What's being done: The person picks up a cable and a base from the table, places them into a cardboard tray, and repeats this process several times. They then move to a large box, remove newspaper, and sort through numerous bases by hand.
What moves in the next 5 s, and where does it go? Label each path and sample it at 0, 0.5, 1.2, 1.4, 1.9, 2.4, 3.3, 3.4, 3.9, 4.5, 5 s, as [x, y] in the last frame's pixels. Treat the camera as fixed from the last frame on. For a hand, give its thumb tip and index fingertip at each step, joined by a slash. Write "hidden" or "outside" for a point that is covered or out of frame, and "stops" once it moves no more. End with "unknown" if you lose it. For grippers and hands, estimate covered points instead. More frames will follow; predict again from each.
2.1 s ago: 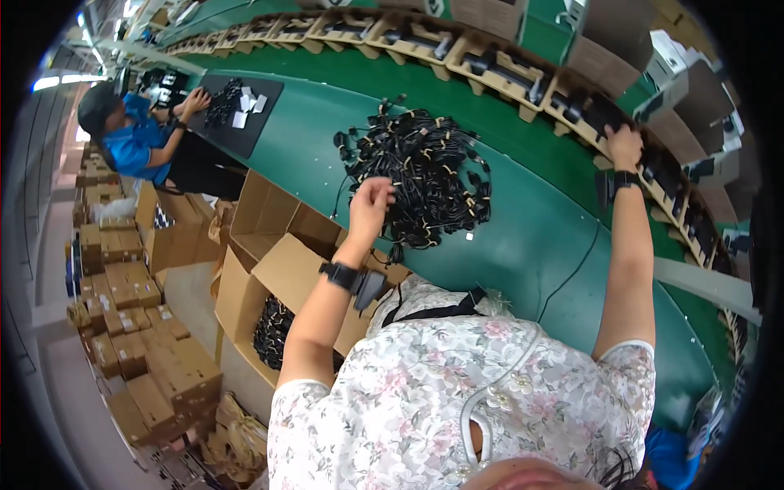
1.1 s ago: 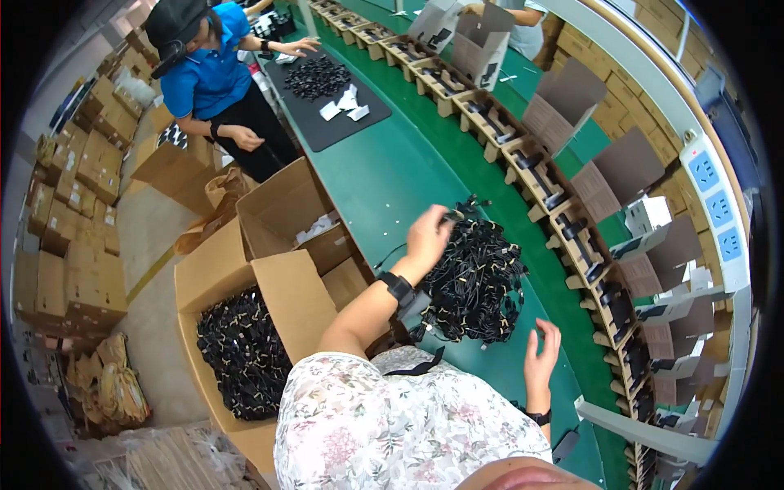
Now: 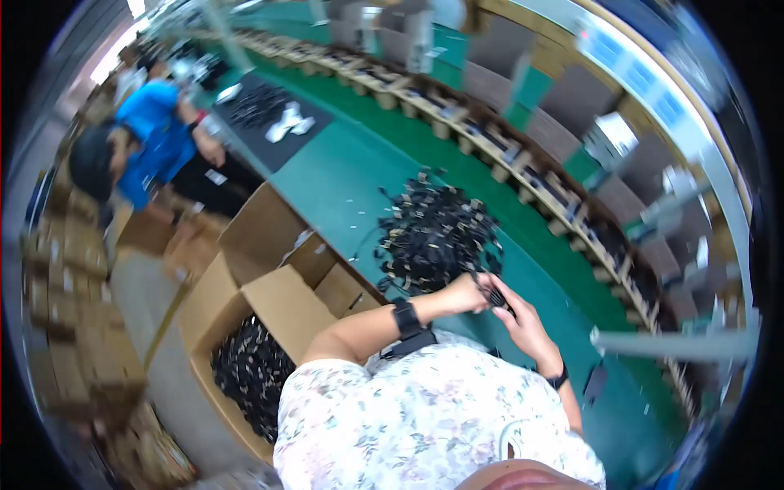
bundled black cable: [492, 295] [599, 245] hidden hidden hidden hidden hidden hidden hidden hidden hidden
newspaper sheet: hidden hidden hidden hidden outside outside outside outside outside [504, 473] [509, 479]
left hand: [495, 302]/[499, 298] [449, 299]/[448, 281] [418, 301]/[414, 289] [419, 295]/[416, 284] [401, 295]/[401, 286] [468, 324]/[470, 323] [544, 462]/[545, 461] [546, 464]/[548, 463] [524, 471]/[530, 470] [496, 452]/[502, 453] [526, 458]/[536, 457]
right hand: [497, 310]/[496, 285] [594, 251]/[601, 246] [586, 212]/[594, 211] [583, 213]/[588, 211] [579, 207]/[581, 205] [512, 360]/[521, 351] outside outside outside outside outside

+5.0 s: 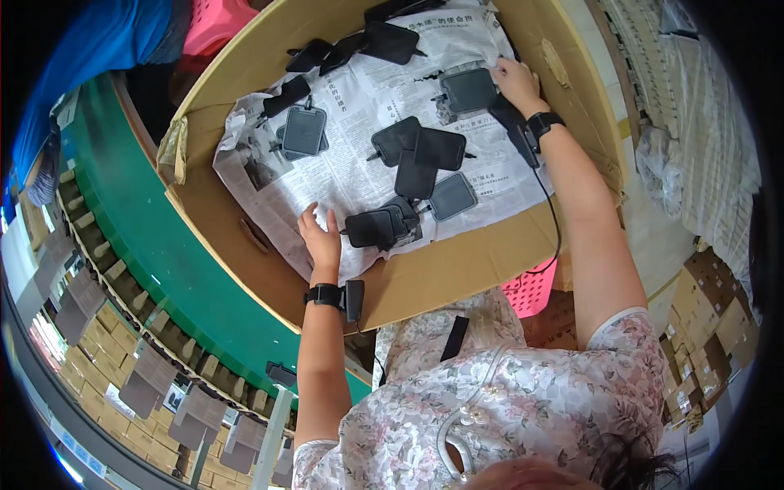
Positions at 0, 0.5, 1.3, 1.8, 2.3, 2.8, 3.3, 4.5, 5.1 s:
newspaper sheet: [368, 132] [400, 179] [330, 182] [312, 169] [440, 103] [690, 243] [584, 232] [642, 74] outside
small open cardboard box: [589, 273] [589, 273] [589, 273] [589, 273] [589, 273] [589, 273] [571, 246] [574, 71] [528, 38]
large cardboard box of black bases: [386, 153] [386, 153] [386, 153] [386, 153] [386, 153] [386, 153] [386, 153] [386, 153] [345, 196]
left hand: [335, 213]/[314, 203] [357, 182]/[323, 140] [191, 198]/[172, 165] [346, 250]/[179, 234] [268, 202]/[257, 137] [342, 255]/[335, 207] [311, 296]/[313, 269] [364, 352]/[378, 340] [334, 404]/[344, 392]
right hand: [490, 73]/[495, 74] [362, 268]/[359, 260] [462, 307]/[563, 242] unknown

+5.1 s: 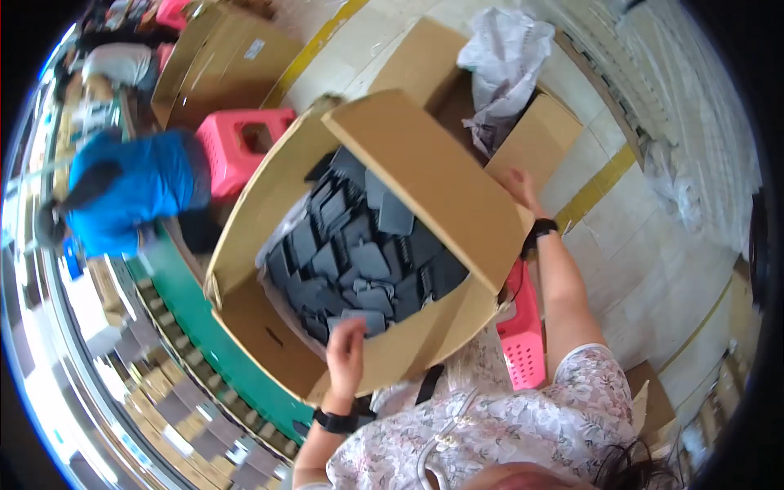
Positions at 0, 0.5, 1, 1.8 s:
large cardboard box of black bases: [365, 245] [330, 294] stops
left hand: [351, 339]/[356, 330] outside [283, 436]/[278, 435] [324, 423]/[320, 419]
right hand: [489, 179]/[487, 170] [544, 244]/[552, 217] [292, 276]/[283, 260] [282, 256]/[261, 246]

